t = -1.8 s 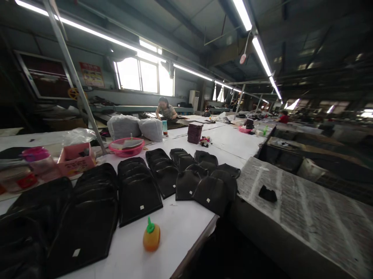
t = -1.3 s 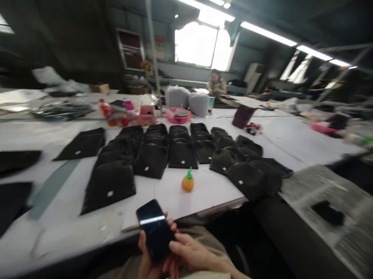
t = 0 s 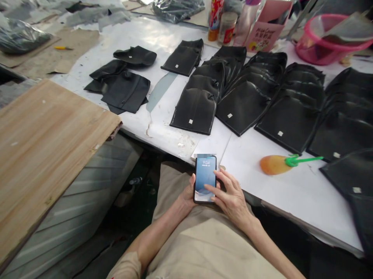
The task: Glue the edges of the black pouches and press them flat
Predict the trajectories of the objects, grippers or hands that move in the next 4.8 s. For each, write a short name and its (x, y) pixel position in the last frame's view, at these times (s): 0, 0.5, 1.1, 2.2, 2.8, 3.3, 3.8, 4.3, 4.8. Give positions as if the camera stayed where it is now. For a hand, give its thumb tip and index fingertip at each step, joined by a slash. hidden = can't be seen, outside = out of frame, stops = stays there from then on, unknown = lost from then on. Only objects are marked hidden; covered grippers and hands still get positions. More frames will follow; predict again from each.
right hand: (213, 193)/(207, 185) (217, 194)/(210, 184) (211, 192)/(207, 182) (206, 195)/(203, 186) (212, 193)/(209, 183) (207, 197)/(204, 188) (206, 197)/(204, 188) (212, 195)/(209, 187) (216, 190)/(217, 175)

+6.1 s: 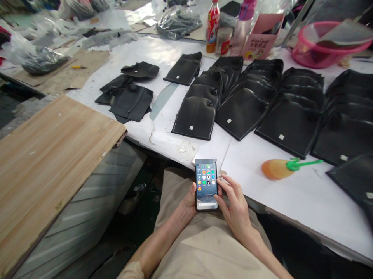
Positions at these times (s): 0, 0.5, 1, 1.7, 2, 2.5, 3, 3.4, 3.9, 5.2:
right hand: (218, 193)/(217, 180) (218, 190)/(216, 179) (215, 184)/(213, 173) (218, 186)/(216, 173) (220, 199)/(215, 188) (211, 208)/(207, 199) (206, 202)/(201, 193) (207, 200)/(203, 190) (220, 195)/(217, 184) (206, 201)/(201, 191)

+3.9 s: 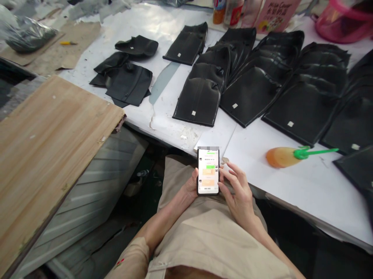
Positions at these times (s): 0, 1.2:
left hand: (199, 166)/(219, 165) (190, 170)/(221, 164)
right hand: (222, 180)/(219, 170) (208, 186)/(203, 177)

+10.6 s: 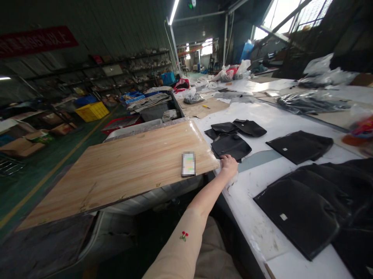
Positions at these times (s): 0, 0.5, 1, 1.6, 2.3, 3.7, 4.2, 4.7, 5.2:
black leather pouch: (231, 146) (234, 144) (271, 153) outside outside outside outside outside outside
left hand: (238, 165)/(236, 159) (239, 143)/(237, 143) (240, 133)/(250, 133) (266, 235)/(269, 230) (271, 252)/(264, 239) (266, 277)/outside (226, 233)/(224, 229) outside unknown

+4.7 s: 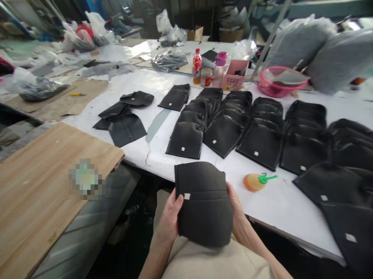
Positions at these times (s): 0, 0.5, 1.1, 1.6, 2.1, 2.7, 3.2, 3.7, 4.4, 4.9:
black leather pouch: (203, 204) (200, 184) (218, 187) (215, 194) (222, 187) (226, 185) (230, 185) (227, 186) stops
amber glue bottle with green nozzle: (255, 182) (255, 182) (255, 182) (256, 183) (271, 197) (274, 192) (284, 189) (282, 183) (269, 172) (265, 169)
right hand: (222, 179)/(219, 184) (232, 182)/(229, 186) (257, 196)/(268, 188) (248, 184)/(258, 180) (263, 201)/(267, 192) (269, 195)/(265, 188) (287, 191)/(277, 183) (280, 189)/(280, 177) (263, 175)/(271, 164) (259, 172)/(264, 161)

